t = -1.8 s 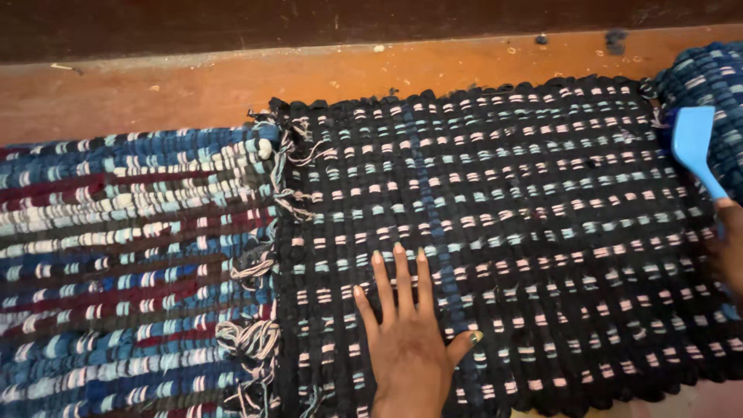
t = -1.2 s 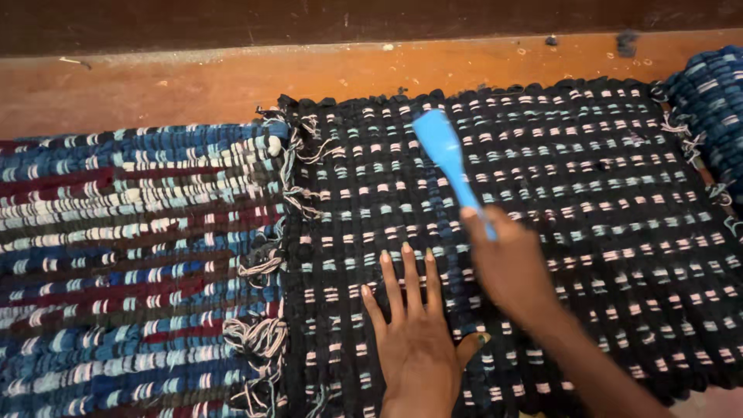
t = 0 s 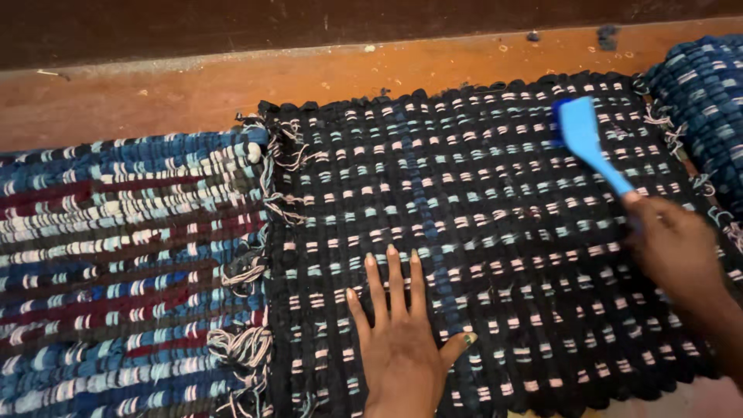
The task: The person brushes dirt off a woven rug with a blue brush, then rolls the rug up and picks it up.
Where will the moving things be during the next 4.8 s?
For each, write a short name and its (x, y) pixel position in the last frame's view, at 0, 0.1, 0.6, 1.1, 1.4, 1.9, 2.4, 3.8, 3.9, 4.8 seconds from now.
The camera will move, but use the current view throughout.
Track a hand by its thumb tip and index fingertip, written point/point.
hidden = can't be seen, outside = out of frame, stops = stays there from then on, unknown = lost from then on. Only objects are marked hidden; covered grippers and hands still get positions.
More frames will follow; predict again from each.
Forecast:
blue long-handled brush: (612, 175) (653, 172) (594, 161) (423, 175) (329, 184) (450, 171) (673, 171) (498, 217) (548, 214) (558, 158)
black woven rug with pastel flecks: (488, 247) (488, 247) (489, 245) (492, 247) (494, 245) (488, 246) (488, 245) (489, 248) (489, 247) (483, 218)
left hand: (471, 338)/(410, 256) (471, 338)/(410, 256) (475, 336)/(411, 256) (477, 335)/(414, 255) (459, 337)/(419, 270) (475, 341)/(414, 257) (477, 338)/(413, 259) (475, 339)/(414, 256) (475, 336)/(414, 257) (445, 343)/(413, 243)
right hand: (630, 205)/(624, 225) (666, 198)/(654, 218) (594, 175)/(601, 195) (419, 187)/(424, 212) (336, 196)/(344, 223) (469, 204)/(456, 202) (691, 198)/(684, 215) (520, 243)/(521, 262) (573, 244)/(574, 266) (563, 170)/(562, 191)

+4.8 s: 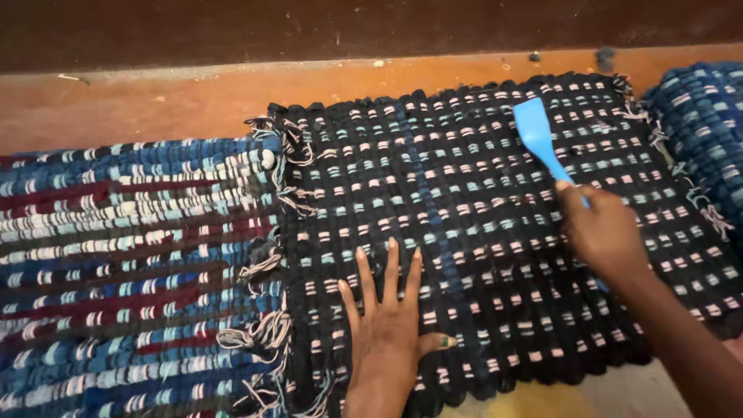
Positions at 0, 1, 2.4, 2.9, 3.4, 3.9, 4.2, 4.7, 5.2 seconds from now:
blue long-handled brush: (558, 173) (699, 210) (684, 216) (581, 214) (465, 252) (629, 218) (490, 243) (405, 277) (716, 260)
black woven rug with pastel flecks: (485, 229) (490, 225) (494, 216) (499, 211) (501, 208) (505, 209) (510, 211) (502, 205) (503, 210)
left hand: (447, 351)/(417, 252) (445, 331)/(377, 248) (452, 343)/(382, 254) (451, 327)/(387, 241) (401, 327)/(362, 261) (438, 366)/(364, 259) (434, 302)/(362, 255) (339, 249)/(296, 251) (345, 248)/(295, 252)
right hand: (563, 185)/(562, 204) (703, 229)/(697, 251) (693, 248)/(688, 261) (586, 235)/(588, 260) (482, 275)/(488, 304) (652, 249)/(646, 274) (496, 274)/(493, 287) (430, 313)/(434, 316) (717, 289)/(703, 317)

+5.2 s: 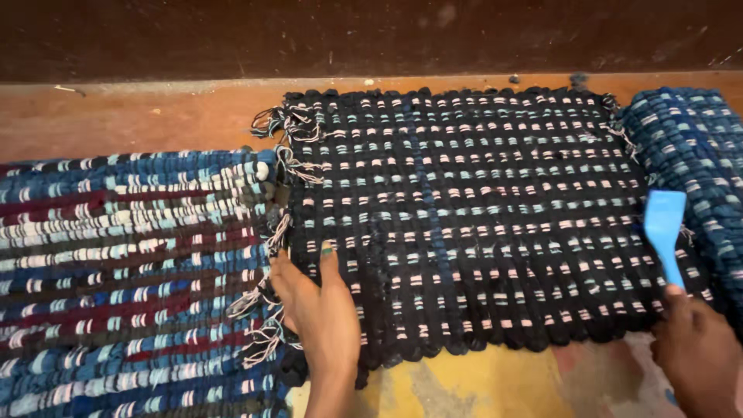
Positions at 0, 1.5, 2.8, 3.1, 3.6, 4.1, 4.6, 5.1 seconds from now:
blue long-handled brush: (671, 267) (576, 292) (531, 283) (659, 271) (533, 295) (493, 312) (658, 289) (432, 339)
left hand: (324, 251)/(275, 256) (362, 259)/(305, 244) (386, 302)/(350, 251) (388, 302)/(355, 251) (390, 299)/(348, 248) (373, 267)/(328, 246) (378, 265)/(334, 248) (361, 257)/(326, 243)
right hand: (672, 294)/(661, 321) (583, 321)/(579, 344) (555, 317)/(549, 332) (657, 305)/(655, 327) (542, 335)/(540, 336) (519, 353)/(511, 366) (670, 319)/(661, 349) (442, 381)/(445, 362)

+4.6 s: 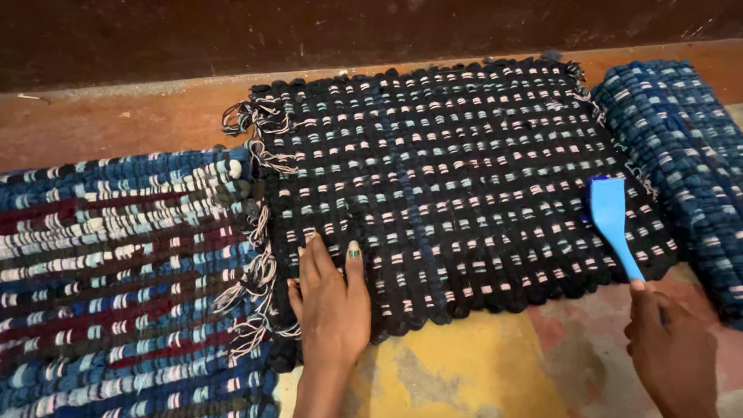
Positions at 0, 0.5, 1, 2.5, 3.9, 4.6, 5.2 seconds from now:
blue long-handled brush: (627, 259) (415, 323) (469, 314) (535, 265) (584, 232) (430, 262) (555, 230)
black woven rug with pastel flecks: (448, 193) (452, 193) (451, 193) (447, 196) (455, 211) (463, 258) (455, 259)
left hand: (351, 253)/(309, 239) (334, 246)/(301, 234) (297, 244)/(282, 233) (309, 241)/(288, 226) (414, 307)/(411, 284) (421, 336)/(407, 346) (417, 333)/(406, 346)
right hand: (638, 287)/(632, 317) (426, 363)/(429, 344) (504, 354)/(501, 348) (568, 301)/(553, 307) (595, 248)/(602, 287) (439, 283)/(445, 304) (556, 253)/(555, 272)

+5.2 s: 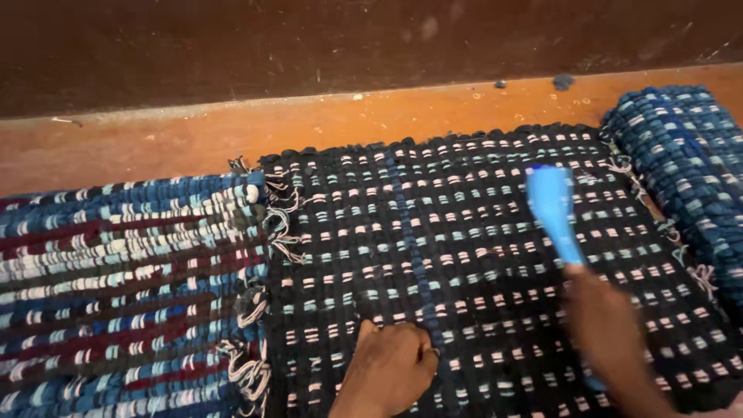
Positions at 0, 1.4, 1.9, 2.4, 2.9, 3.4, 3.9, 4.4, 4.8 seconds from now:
blue long-handled brush: (569, 250) (419, 216) (629, 217) (572, 276) (541, 267) (279, 239) (264, 214) (227, 230) (214, 264)
left hand: (430, 354)/(419, 367) (428, 352)/(422, 358) (430, 353)/(425, 361) (428, 352)/(423, 364) (429, 356)/(424, 367) (434, 350)/(423, 354) (340, 328)/(328, 318) (188, 294)/(178, 285) (204, 305)/(201, 293)
right hand: (570, 274)/(570, 292) (432, 234)/(429, 238) (641, 233)/(643, 263) (584, 303)/(580, 326) (556, 291)/(558, 321) (273, 284)/(283, 288) (231, 260)/(249, 262) (199, 289)/(215, 287) (212, 360)/(210, 326)

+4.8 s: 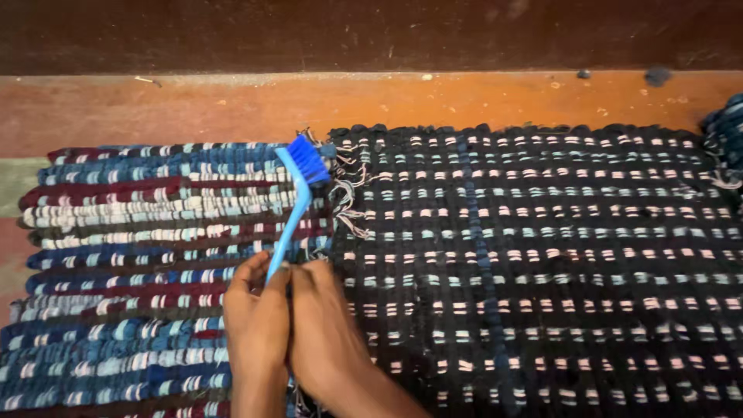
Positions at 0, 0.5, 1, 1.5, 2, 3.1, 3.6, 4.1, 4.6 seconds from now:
blue long-handled brush: (289, 230) (295, 230) (293, 251) stops
black woven rug with pastel flecks: (536, 273) (541, 278) (588, 280) (599, 282) (585, 298) (583, 299) (566, 300) (563, 293) (546, 301)
left hand: (282, 267)/(278, 256) (324, 264)/(293, 231) (420, 265)/(384, 231) (436, 284)/(416, 268) (448, 291)/(412, 272) (500, 268)/(480, 270) (597, 260)/(536, 238) (519, 275)/(505, 288) (534, 286)/(500, 280)
right hand: (287, 319)/(285, 288) (353, 300)/(360, 259) (458, 305)/(471, 276) (447, 303)/(466, 269) (489, 283)/(454, 287) (559, 282)/(572, 263) (600, 277)/(558, 273) (605, 311)/(637, 270) (627, 316)/(644, 291)

